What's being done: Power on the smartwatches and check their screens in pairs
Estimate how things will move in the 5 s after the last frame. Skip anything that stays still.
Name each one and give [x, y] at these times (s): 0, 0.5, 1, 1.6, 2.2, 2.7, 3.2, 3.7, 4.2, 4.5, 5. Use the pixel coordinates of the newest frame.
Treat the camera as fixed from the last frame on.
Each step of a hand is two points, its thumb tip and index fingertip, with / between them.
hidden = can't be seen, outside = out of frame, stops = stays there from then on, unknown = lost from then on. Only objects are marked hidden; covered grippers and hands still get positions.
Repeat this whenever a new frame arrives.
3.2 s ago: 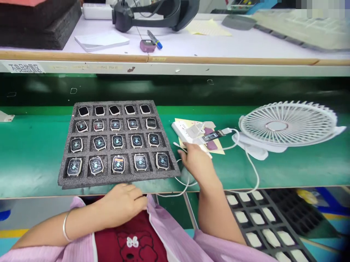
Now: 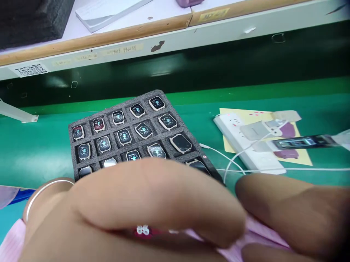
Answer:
gray foam watch tray: [131, 144] [131, 144] [131, 144] [134, 160] [137, 164] [138, 161] stops
silver strapless smartwatch: [78, 132] [78, 132] [78, 132] [78, 132] [78, 132] [82, 127] [108, 120] [102, 121] [100, 121] [99, 124] [101, 126]
silver strapless smartwatch: [98, 124] [98, 124] [98, 124] [98, 124] [98, 124] [102, 128] [132, 120] [122, 119] [120, 117] [119, 119] [116, 126]

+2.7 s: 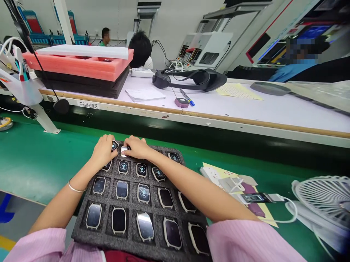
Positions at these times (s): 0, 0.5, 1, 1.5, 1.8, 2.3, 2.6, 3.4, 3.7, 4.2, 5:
silver strapless smartwatch: [114, 146] [141, 145] [136, 145] [136, 145] [136, 146] [137, 148] stops
silver strapless smartwatch: [125, 151] [158, 149] [152, 147] [154, 145] [154, 146] [153, 149] stops
left hand: [114, 149]/[114, 143] [143, 149]/[138, 140] [137, 151]/[133, 142] [136, 151]/[132, 142] [137, 152]/[133, 143] [138, 153]/[135, 144] stops
right hand: [123, 153]/[125, 150] [149, 146]/[150, 147] [152, 149]/[145, 141] [154, 150]/[145, 142] [155, 151]/[145, 142] [154, 155]/[145, 145] stops

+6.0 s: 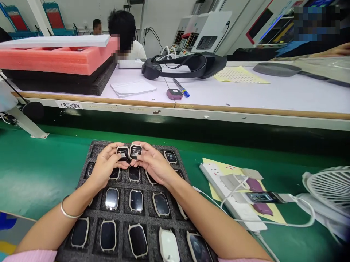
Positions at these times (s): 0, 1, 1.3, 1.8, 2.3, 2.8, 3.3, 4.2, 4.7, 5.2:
silver strapless smartwatch: [123, 154] [124, 154] [123, 154] [123, 152] [126, 156] [125, 155] [124, 155] [128, 159] [151, 257] [122, 173]
silver strapless smartwatch: [136, 152] [136, 152] [138, 151] [139, 150] [140, 152] [139, 151] [138, 152] [139, 149] [174, 192] [175, 230]
left hand: [125, 153]/[123, 145] [128, 156]/[124, 147] [126, 155]/[123, 146] [128, 157]/[123, 144] [126, 154]/[126, 147] [127, 156]/[126, 148] [128, 156]/[124, 147] [138, 178]/[137, 148] unknown
right hand: [135, 156]/[133, 144] [137, 160]/[132, 146] [138, 158]/[135, 144] [137, 159]/[136, 143] [137, 152]/[136, 145] [136, 158]/[135, 145] [137, 153]/[134, 146] [135, 156]/[134, 138] [161, 207]/[174, 171] [157, 239]/[171, 219]

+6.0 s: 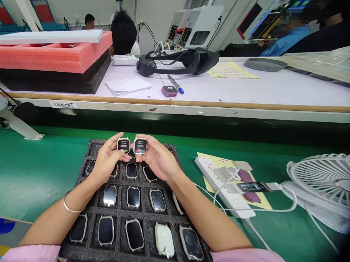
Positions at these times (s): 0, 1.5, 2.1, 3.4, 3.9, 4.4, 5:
left hand: [127, 150]/[123, 133] [128, 157]/[123, 139] [127, 158]/[123, 141] [126, 156]/[125, 140] [127, 154]/[126, 141] [125, 156]/[125, 140] [127, 155]/[123, 136]
right hand: [145, 138]/[136, 137] [138, 158]/[135, 141] [137, 158]/[134, 141] [137, 155]/[135, 140] [135, 154]/[135, 142] [136, 156]/[135, 141] [138, 156]/[134, 139]

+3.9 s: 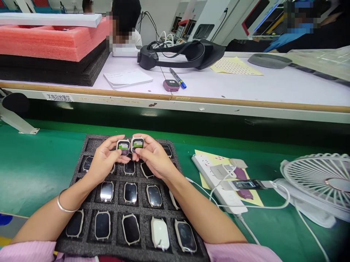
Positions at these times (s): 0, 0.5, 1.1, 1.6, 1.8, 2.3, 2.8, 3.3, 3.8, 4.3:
silver strapless smartwatch: [124, 147] [123, 146] [120, 144] [120, 144] [119, 145] [120, 145] [120, 146] [122, 147] [120, 145] [119, 92]
silver strapless smartwatch: [137, 145] [137, 145] [136, 144] [135, 144] [135, 144] [135, 145] [135, 145] [136, 145] [134, 145] [143, 90]
left hand: [124, 150]/[124, 137] [122, 152]/[123, 136] [124, 152]/[121, 132] [126, 151]/[121, 134] [127, 151]/[121, 136] [126, 151]/[121, 137] [125, 151]/[121, 138] [125, 149]/[122, 139] [123, 147]/[121, 137] [113, 84]/[119, 71]
right hand: [133, 150]/[133, 138] [134, 153]/[133, 137] [135, 153]/[133, 135] [134, 151]/[132, 135] [133, 151]/[131, 135] [135, 151]/[131, 137] [136, 151]/[132, 137] [136, 152]/[132, 138] [135, 142]/[131, 137] [151, 71]/[139, 71]

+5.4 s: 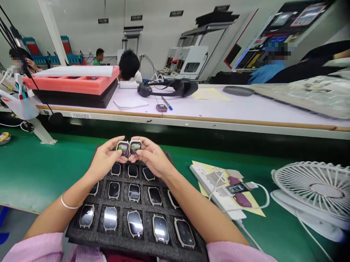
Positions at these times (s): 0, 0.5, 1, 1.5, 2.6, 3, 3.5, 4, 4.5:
silver strapless smartwatch: [123, 148] [115, 153] [103, 152] stops
silver strapless smartwatch: [136, 147] [129, 155] [117, 152] hidden hidden hidden hidden hidden hidden
silver strapless smartwatch: [133, 155] [133, 155] [133, 155] [133, 155] [135, 155] [135, 150] [136, 155] [129, 144] [127, 147]
silver strapless smartwatch: [148, 157] [148, 157] [148, 157] [148, 157] [146, 145] [150, 140] [145, 144] [145, 143] [140, 146]
left hand: [125, 151]/[124, 137] [121, 159]/[119, 147] [104, 156]/[106, 147] [129, 154]/[126, 153] [136, 160]/[135, 158] [138, 143]/[135, 151] [138, 144]/[134, 159] [134, 141]/[128, 143] [133, 151]/[130, 146]
right hand: [135, 152]/[132, 140] [131, 156]/[126, 149] [117, 157]/[116, 149] [145, 149]/[150, 153] [145, 144]/[144, 141] [150, 140]/[148, 135] [144, 144]/[142, 137] [146, 144]/[144, 138] [142, 148]/[137, 143]

